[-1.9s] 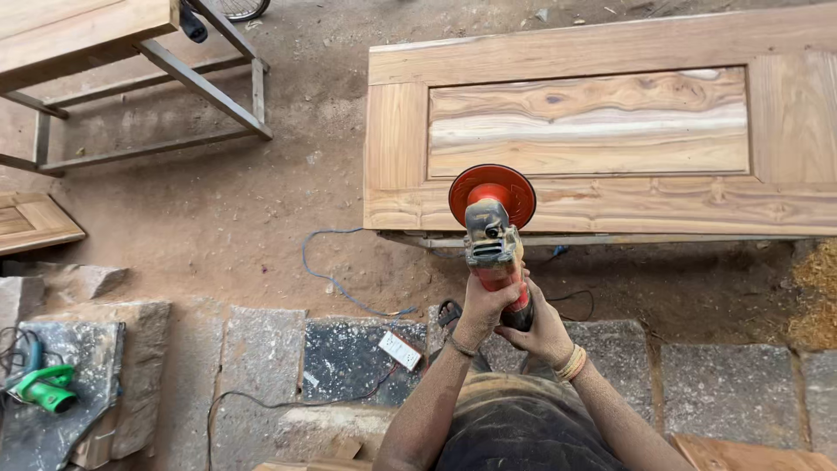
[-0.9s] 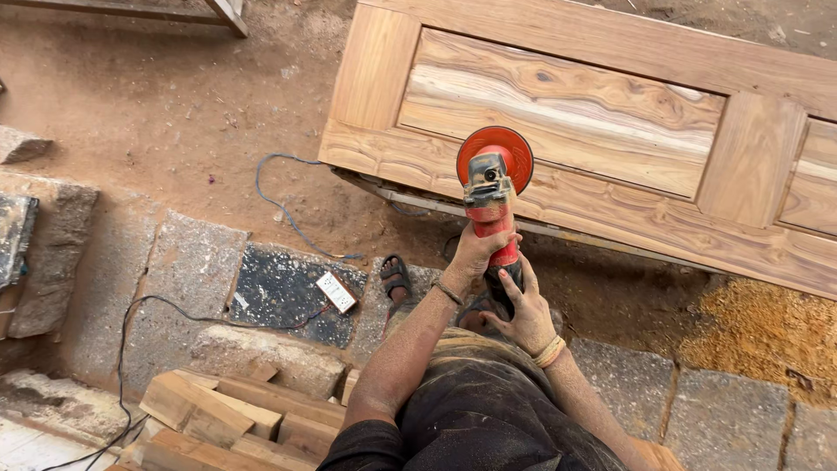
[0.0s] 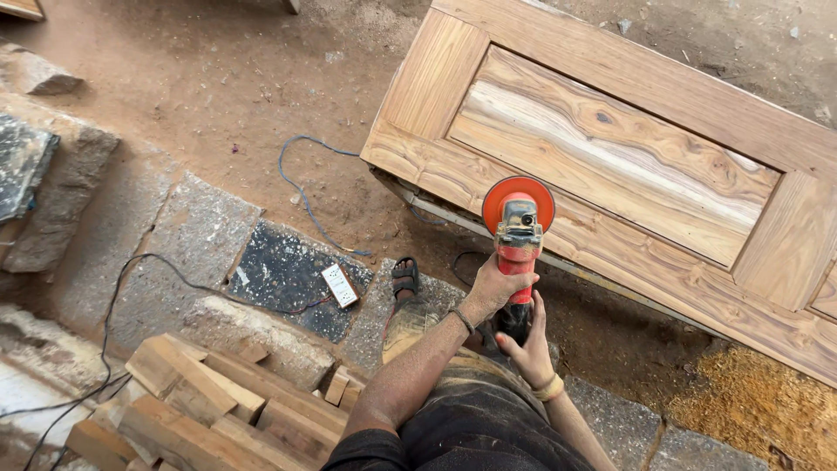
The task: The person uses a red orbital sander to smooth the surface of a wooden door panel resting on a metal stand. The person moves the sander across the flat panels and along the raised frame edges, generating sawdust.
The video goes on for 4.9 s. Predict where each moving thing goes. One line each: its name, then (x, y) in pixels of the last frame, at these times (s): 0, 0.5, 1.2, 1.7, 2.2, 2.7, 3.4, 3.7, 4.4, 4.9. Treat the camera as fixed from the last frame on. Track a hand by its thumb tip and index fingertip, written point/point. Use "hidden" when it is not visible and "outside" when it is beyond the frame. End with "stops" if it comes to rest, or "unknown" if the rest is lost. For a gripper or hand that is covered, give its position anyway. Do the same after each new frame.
red orbital sander: (518, 243) (411, 165) (424, 172) (408, 168) (464, 194) (514, 205) (410, 175) (455, 184) (522, 216) (581, 243)
left hand: (535, 278)/(523, 253) (427, 184)/(414, 180) (439, 191)/(429, 189) (424, 183)/(419, 188) (481, 210)/(469, 212) (529, 230)/(511, 226) (429, 191)/(423, 197) (474, 204)/(461, 204) (541, 240)/(522, 235) (604, 270)/(580, 262)
right hand: (496, 336)/(538, 290) (402, 231)/(441, 192) (409, 230)/(450, 199) (405, 228)/(438, 194) (455, 256)/(493, 221) (490, 266)/(527, 243) (412, 233)/(441, 198) (449, 242)/(483, 207) (507, 281)/(545, 251) (563, 308)/(604, 280)

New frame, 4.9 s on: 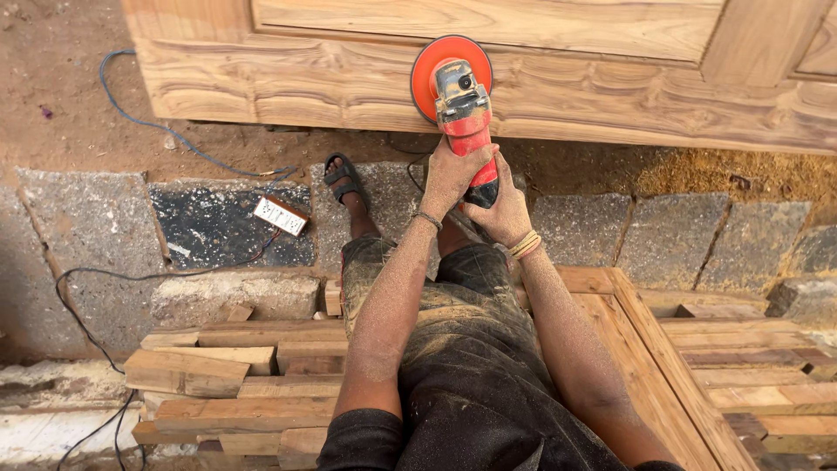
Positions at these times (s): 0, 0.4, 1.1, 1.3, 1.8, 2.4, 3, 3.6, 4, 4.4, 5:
red orbital sander: (463, 113) (552, 125) (578, 138) (510, 122) (309, 100) (241, 114) (270, 113) (374, 112) (447, 119) (555, 140) (649, 156)
left hand: (494, 149)/(469, 133) (579, 167)/(547, 147) (597, 186)/(566, 160) (532, 168)/(500, 145) (337, 133)/(316, 118) (274, 148)/(261, 137) (304, 139)/(292, 133) (406, 149)/(386, 133) (479, 156)/(453, 142) (584, 179)/(551, 158) (656, 200)/(613, 174)
right hand: (461, 205)/(499, 148) (535, 217)/(576, 166) (543, 224)/(570, 190) (483, 215)/(515, 170) (320, 195)/(353, 135) (279, 204)/(296, 139) (310, 201)/(326, 137) (390, 205)/(418, 146) (451, 213)/(483, 157) (539, 225)/(576, 180) (595, 223)/(621, 198)

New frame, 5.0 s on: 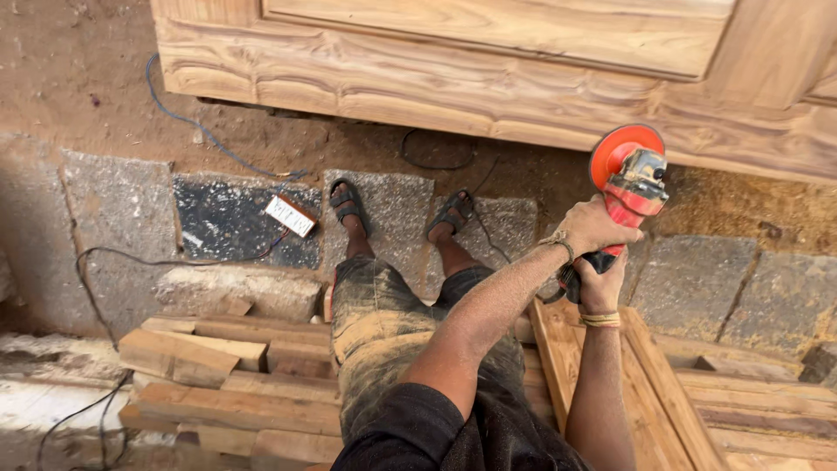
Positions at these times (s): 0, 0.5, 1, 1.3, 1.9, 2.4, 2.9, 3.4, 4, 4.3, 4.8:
red orbital sander: (632, 194) (438, 161) (257, 131) (256, 132) (241, 137) (253, 134) (242, 135) (246, 137) (265, 138) (290, 140) (336, 150)
left hand: (638, 237)/(600, 209) (454, 207)/(433, 183) (276, 164)/(272, 145) (275, 165)/(278, 151) (260, 167)/(263, 152) (270, 168)/(276, 151) (265, 163)/(266, 157) (268, 165)/(271, 152) (288, 170)/(290, 156) (311, 174)/(312, 159) (360, 187)/(354, 169)
right hand: (576, 256)/(604, 233) (412, 246)/(442, 216) (275, 212)/(299, 164) (276, 217)/(298, 169) (265, 219)/(288, 168) (276, 220)/(298, 172) (269, 221)/(288, 171) (270, 220)/(289, 170) (287, 222)/(311, 172) (308, 226)/(335, 177) (350, 235)/(376, 190)

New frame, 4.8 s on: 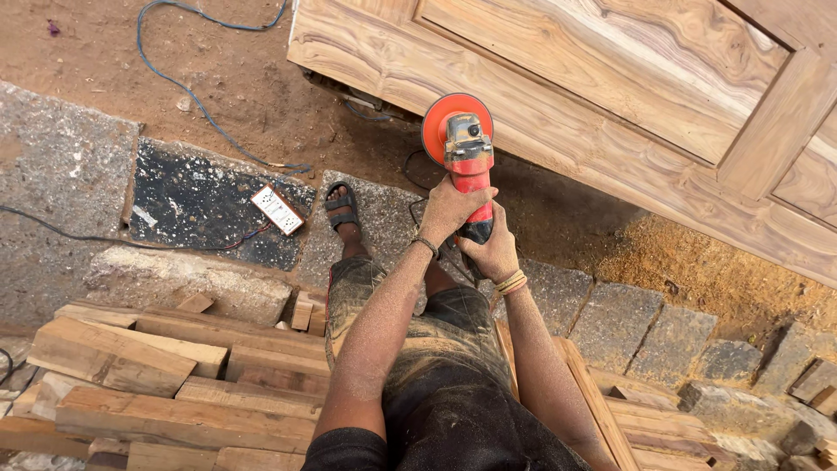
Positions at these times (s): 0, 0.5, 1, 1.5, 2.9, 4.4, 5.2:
red orbital sander: (467, 156) (502, 178) (547, 196) (602, 220) (568, 201) (529, 158) (521, 137)
left hand: (495, 195)/(468, 178) (528, 215)/(499, 202) (572, 234)/(540, 217) (625, 259)/(594, 240) (582, 244)/(545, 222) (557, 210)/(530, 170) (543, 180)/(510, 147)
right hand: (460, 238)/(487, 202) (491, 257)/(518, 222) (533, 272)/(558, 239) (577, 291)/(602, 264) (534, 269)/(554, 250) (504, 245)/(539, 189) (498, 222)/(522, 170)

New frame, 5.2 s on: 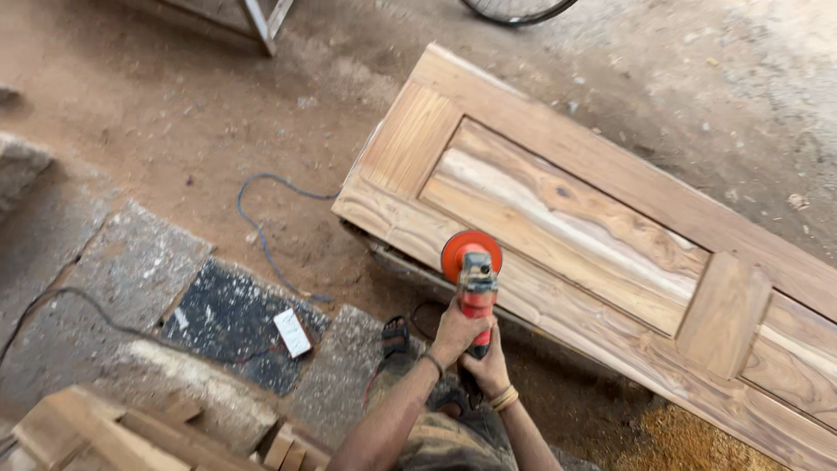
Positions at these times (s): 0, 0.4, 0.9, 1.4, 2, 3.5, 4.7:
red orbital sander: (476, 285) (416, 228) (368, 217) (465, 253) (562, 316) (734, 447) (540, 326)
left hand: (491, 318)/(471, 294) (435, 264)/(415, 253) (393, 236)/(387, 235) (488, 282)/(468, 271) (588, 349)/(562, 334) outside/(698, 448) (556, 358)/(537, 343)
right hand: (458, 354)/(481, 313) (409, 299)/(434, 265) (379, 277)/(397, 236) (462, 311)/(488, 273) (562, 382)/(582, 343) outside (557, 397)/(568, 349)

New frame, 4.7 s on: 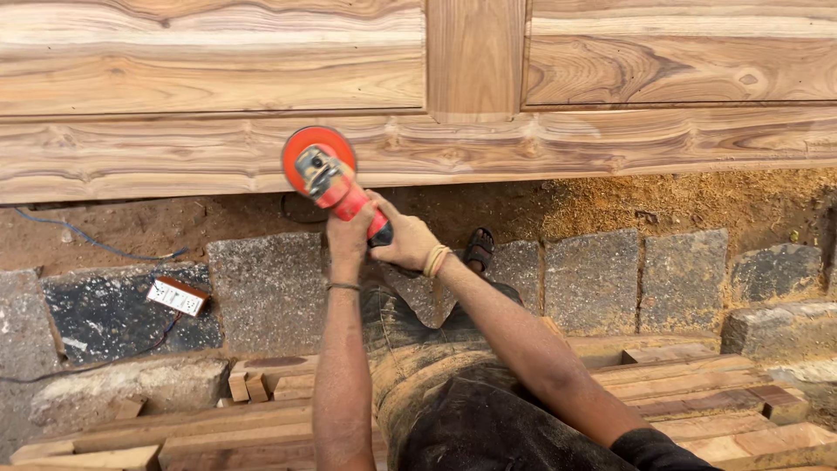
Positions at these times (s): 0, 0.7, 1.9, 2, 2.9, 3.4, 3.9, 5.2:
red orbital sander: (333, 183) (561, 156) (557, 180) (510, 176) (414, 174) (523, 180) (592, 183) (418, 136)
left hand: (372, 204)/(357, 194) (595, 190)/(558, 175) (581, 220)/(541, 205) (537, 215)/(497, 200) (450, 205)/(425, 195) (559, 215)/(526, 199) (622, 224)/(584, 202) (452, 176)/(416, 152)
right hand: (373, 252)/(373, 191) (563, 232)/(589, 181) (542, 253)/(559, 222) (501, 250)/(517, 217) (441, 252)/(453, 189) (534, 257)/(554, 200) (590, 261)/(615, 215) (425, 222)/(433, 167)

